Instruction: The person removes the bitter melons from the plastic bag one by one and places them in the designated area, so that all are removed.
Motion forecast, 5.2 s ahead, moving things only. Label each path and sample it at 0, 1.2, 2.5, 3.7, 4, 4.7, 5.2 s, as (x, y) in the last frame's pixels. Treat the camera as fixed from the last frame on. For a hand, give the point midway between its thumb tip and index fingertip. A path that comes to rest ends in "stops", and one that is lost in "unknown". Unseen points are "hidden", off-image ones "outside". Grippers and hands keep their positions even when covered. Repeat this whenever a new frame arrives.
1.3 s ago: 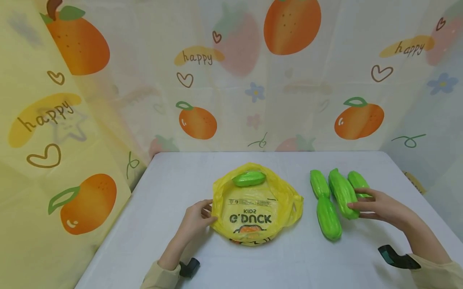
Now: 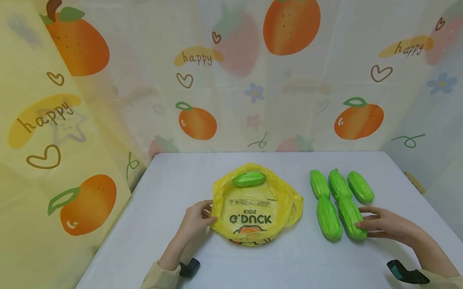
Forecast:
right hand: (352, 216) (350, 218) (356, 215) (326, 185) (315, 180) (288, 177) (269, 176)

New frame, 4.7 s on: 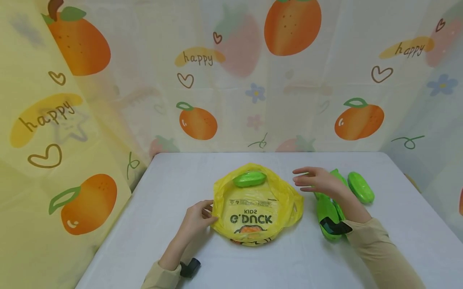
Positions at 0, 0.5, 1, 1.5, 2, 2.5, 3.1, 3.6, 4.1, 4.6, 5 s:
right hand: (289, 177) (270, 176) (257, 179) (253, 184) (253, 180) (253, 175) (247, 176) (243, 177) (243, 177) (246, 176) (246, 176)

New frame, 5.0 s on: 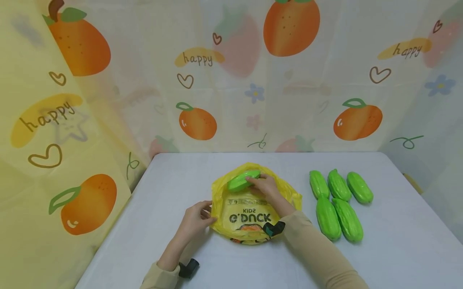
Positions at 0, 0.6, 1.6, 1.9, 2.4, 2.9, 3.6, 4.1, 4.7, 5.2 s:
green bitter melon: (243, 180) (245, 180) (254, 182) (259, 182) (273, 182) (292, 184) (316, 186) (332, 191) (350, 197) (362, 205)
right hand: (246, 176) (250, 174) (257, 172) (262, 171) (276, 171) (292, 170) (315, 172) unknown

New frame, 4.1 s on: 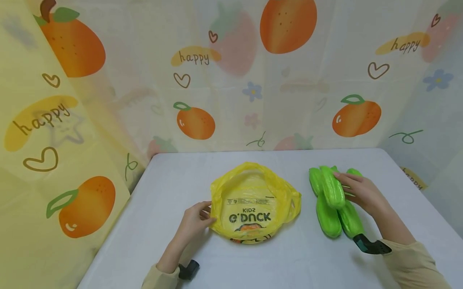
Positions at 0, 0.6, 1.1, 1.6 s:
green bitter melon: (331, 188) (350, 194) (362, 202) (368, 210)

